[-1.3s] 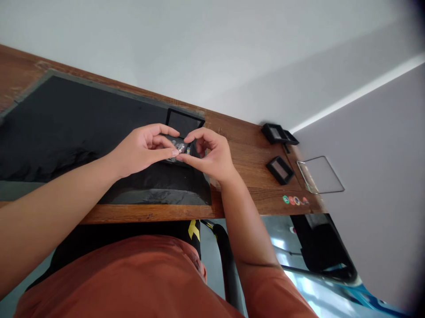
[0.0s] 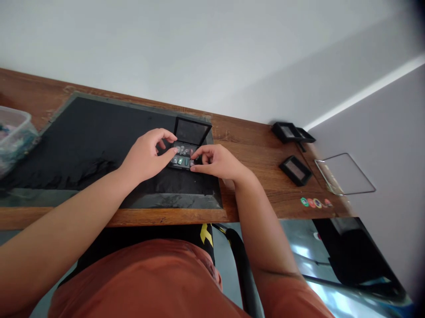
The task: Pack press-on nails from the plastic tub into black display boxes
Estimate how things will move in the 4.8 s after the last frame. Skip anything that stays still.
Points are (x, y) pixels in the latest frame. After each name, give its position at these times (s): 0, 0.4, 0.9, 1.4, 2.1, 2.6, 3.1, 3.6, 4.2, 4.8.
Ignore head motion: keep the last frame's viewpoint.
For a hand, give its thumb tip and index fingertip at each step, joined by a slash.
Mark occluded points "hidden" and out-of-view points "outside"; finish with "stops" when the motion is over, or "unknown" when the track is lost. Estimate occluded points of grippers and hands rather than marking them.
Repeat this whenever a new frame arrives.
teal press-on nail: hidden hidden hidden hidden hidden outside (118, 106) (199, 146) (200, 153) (199, 153)
left hand: (174, 150)/(175, 142) (176, 153)/(175, 147) (175, 153)/(175, 148) (156, 138)/(158, 133) outside outside (116, 109)/(117, 112) (195, 148)/(192, 151) (198, 155)/(193, 159) (196, 156)/(200, 140)
right hand: (190, 170)/(192, 162) (190, 170)/(194, 164) (200, 153)/(211, 158) (211, 152)/(221, 155) (210, 154)/(220, 155) (208, 154)/(218, 155) (208, 152)/(217, 155) (202, 145)/(205, 150) (200, 150)/(201, 156) (201, 150)/(203, 157)

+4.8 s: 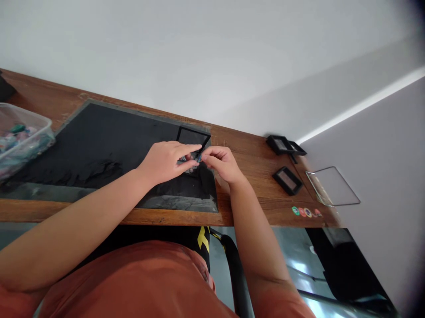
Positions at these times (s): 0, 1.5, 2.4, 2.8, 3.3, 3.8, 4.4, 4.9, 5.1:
left hand: (196, 161)/(200, 148) (195, 172)/(194, 165) (198, 172)/(193, 165) (189, 155)/(187, 153) (182, 148)/(181, 147) (181, 140)/(175, 113) (180, 143)/(175, 113) (181, 136)/(171, 111) (182, 138)/(172, 112)
right hand: (201, 157)/(203, 163) (201, 151)/(203, 159) (196, 157)/(199, 160) (197, 171)/(197, 166) (196, 173)/(193, 168) (196, 173)/(192, 168) (199, 173)/(199, 172) (205, 174)/(196, 174) (200, 171)/(194, 171)

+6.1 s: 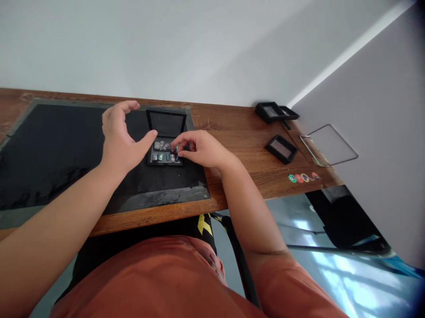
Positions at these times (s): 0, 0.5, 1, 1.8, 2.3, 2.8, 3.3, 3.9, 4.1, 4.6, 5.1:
black display box with nails: (166, 140) (166, 140) (164, 143) (163, 150) (162, 150) (164, 151) (165, 151) (167, 154) (167, 154) (168, 151) (155, 132)
left hand: (153, 132)/(141, 104) (149, 132)/(142, 104) (149, 129)/(150, 122) (157, 139)/(157, 130) (160, 142)/(162, 130) (166, 147)/(165, 133) (157, 154)/(165, 127) (166, 173)/(163, 134) (167, 173)/(163, 135) (168, 170)/(163, 128) (159, 151)/(142, 113)
right hand: (180, 154)/(172, 149) (177, 148)/(174, 144) (186, 122)/(194, 132) (175, 134)/(184, 142) (170, 142)/(180, 143) (171, 144)/(181, 144) (173, 157)/(184, 154) (176, 171)/(185, 166) (176, 172)/(185, 166) (182, 130)/(184, 122) (177, 131)/(182, 115)

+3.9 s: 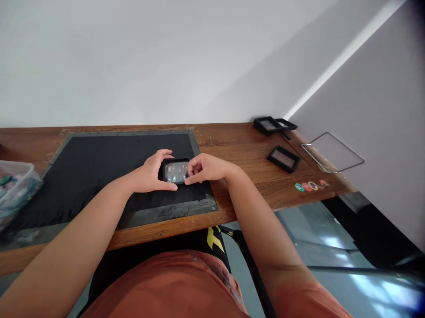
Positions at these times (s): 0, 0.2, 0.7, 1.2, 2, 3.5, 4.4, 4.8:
black display box with nails: (177, 171) (177, 172) (178, 168) (168, 154) (155, 143) outside outside outside
left hand: (176, 188)/(172, 153) (177, 188)/(172, 154) (177, 186)/(172, 149) (169, 168)/(155, 138) (166, 155)/(138, 133) outside outside outside
right hand: (185, 186)/(193, 181) (185, 186)/(193, 181) (188, 150)/(190, 143) (185, 151)/(188, 136) (187, 165)/(197, 148) (190, 160)/(195, 145) stops

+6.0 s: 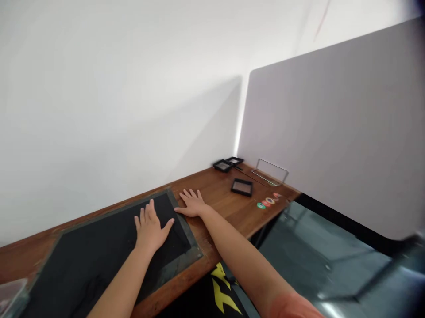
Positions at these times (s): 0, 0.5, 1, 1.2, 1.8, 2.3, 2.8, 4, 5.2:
empty black display box: (242, 187) (242, 187) (242, 187) (242, 188) (201, 198) (165, 205) (171, 206) (170, 218) (172, 220)
left hand: (167, 219)/(148, 203) (183, 225)/(174, 211) (183, 224)/(175, 211) (183, 224)/(175, 212) (182, 224)/(159, 205) (173, 211)/(164, 199) (175, 217)/(172, 208) (171, 217)/(170, 207) (177, 229)/(175, 207)
right hand: (173, 211)/(181, 194) (182, 199)/(194, 189) (231, 193)/(250, 179) (233, 192)/(251, 182) (196, 206)/(200, 205) (172, 210)/(176, 210) (171, 224)/(175, 199) (174, 238)/(171, 214) (178, 238)/(169, 217)

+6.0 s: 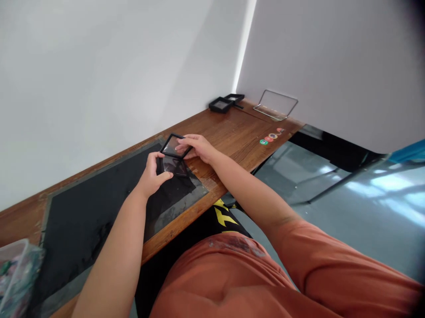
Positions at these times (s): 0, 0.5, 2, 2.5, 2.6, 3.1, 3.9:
empty black display box: (173, 156) (171, 159) (171, 161) (170, 160) (170, 161) (168, 161) (143, 170)
left hand: (170, 173)/(162, 157) (173, 176)/(161, 159) (9, 299)/(20, 293) outside outside (129, 174)/(130, 172) (140, 174)/(143, 172)
right hand: (176, 140)/(177, 143) (170, 146)/(174, 147) (171, 154)/(182, 134) (172, 151)/(176, 138) (172, 151)/(176, 137) (171, 151)/(173, 153) (142, 160)/(140, 162)

